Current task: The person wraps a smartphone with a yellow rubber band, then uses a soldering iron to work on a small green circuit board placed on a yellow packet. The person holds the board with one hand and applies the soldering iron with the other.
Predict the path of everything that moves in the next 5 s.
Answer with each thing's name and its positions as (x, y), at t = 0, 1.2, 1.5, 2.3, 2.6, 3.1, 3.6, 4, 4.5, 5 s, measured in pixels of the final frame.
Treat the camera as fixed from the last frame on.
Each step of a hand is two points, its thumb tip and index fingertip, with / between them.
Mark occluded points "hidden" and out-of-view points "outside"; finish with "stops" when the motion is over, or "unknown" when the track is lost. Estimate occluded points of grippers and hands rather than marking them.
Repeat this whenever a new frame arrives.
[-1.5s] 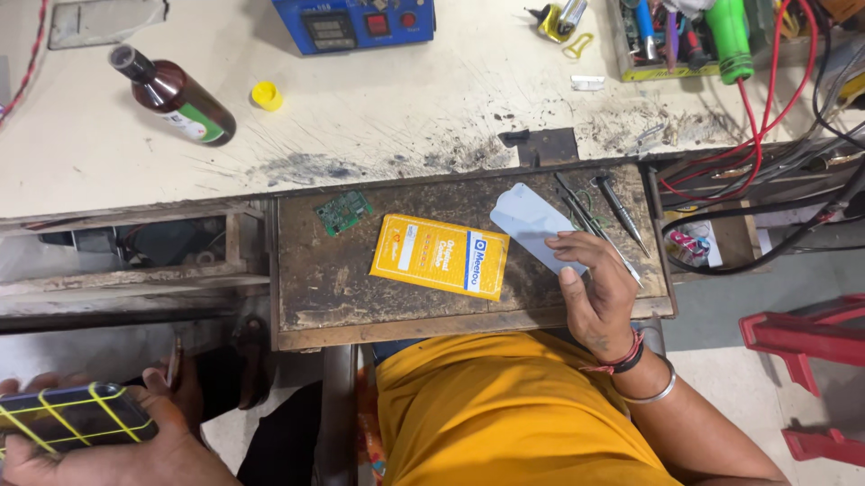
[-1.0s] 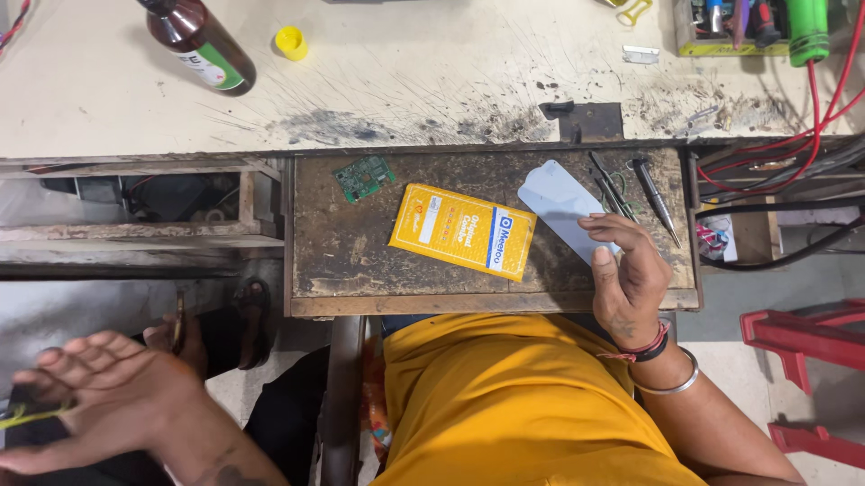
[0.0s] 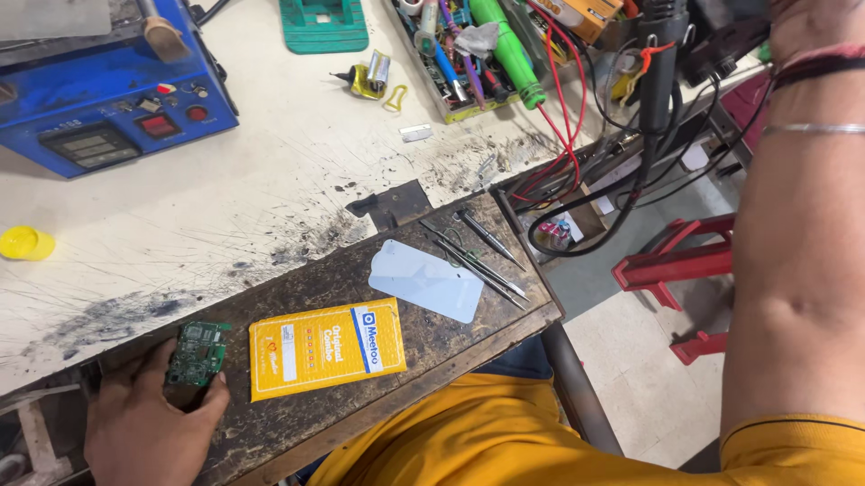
small green circuit board: (197, 356) (357, 317) (360, 322) (360, 346) stops
green-handled soldering iron: hidden (520, 321) (508, 319) (503, 329) (499, 331) (499, 324) (497, 330) (496, 327) (496, 325) (492, 320)
left hand: (216, 378)/(166, 344) (380, 355)/(348, 281) (379, 365)/(354, 281) (375, 386)/(366, 306) (376, 380)/(369, 309) stops
right hand: outside (489, 316)/(488, 305) (485, 315)/(485, 308) (479, 329)/(487, 319) (475, 327)/(484, 319) (475, 325)/(483, 315) (477, 322)/(483, 316) (476, 322)/(482, 313) stops

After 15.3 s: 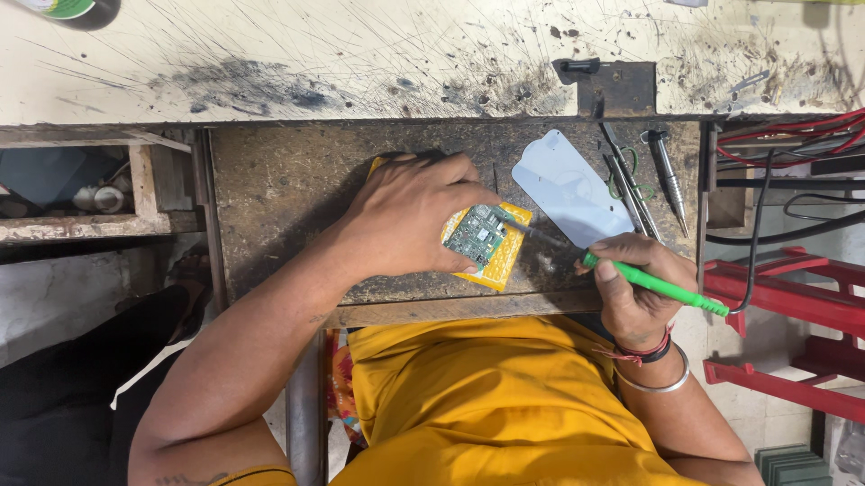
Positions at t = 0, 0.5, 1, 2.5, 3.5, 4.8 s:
small green circuit board: (477, 235) (478, 235) (478, 234) (479, 234) (478, 234) (472, 217)
green-handled soldering iron: (622, 270) (621, 269) (620, 273) (621, 271) (623, 268) (597, 240)
left hand: (462, 275)/(492, 203) (463, 275)/(492, 202) (464, 275)/(491, 203) (465, 276)/(493, 202) (463, 275)/(493, 203) (459, 258)/(484, 187)
right hand: (603, 259)/(602, 254) (604, 258)/(602, 253) (604, 259)/(602, 253) (603, 259)/(602, 251) (605, 258)/(604, 252) (582, 228)/(574, 225)

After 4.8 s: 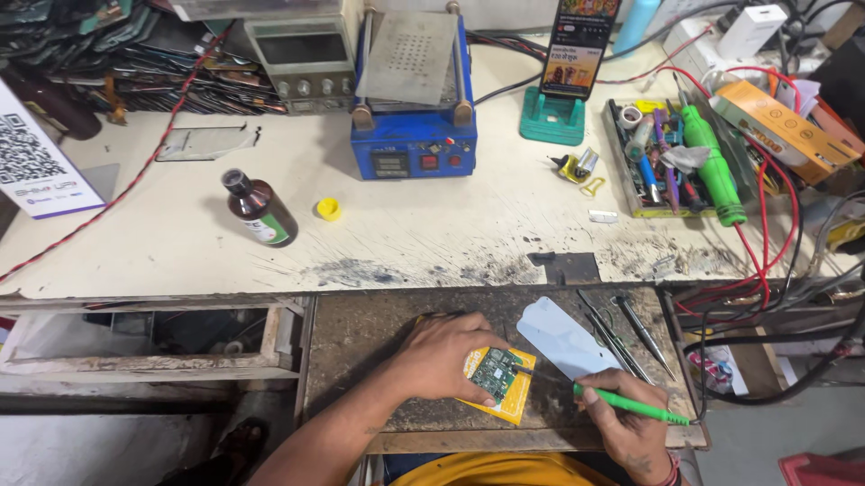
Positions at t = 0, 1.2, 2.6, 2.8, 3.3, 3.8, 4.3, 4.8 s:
green-handled soldering iron: (607, 397) (600, 387) (612, 390) (613, 388) (613, 396) (623, 409) stops
right hand: (591, 385)/(584, 383) (584, 377)/(577, 372) (591, 380)/(582, 378) (591, 380)/(584, 378) (596, 384)/(589, 381) (605, 397)/(603, 396) stops

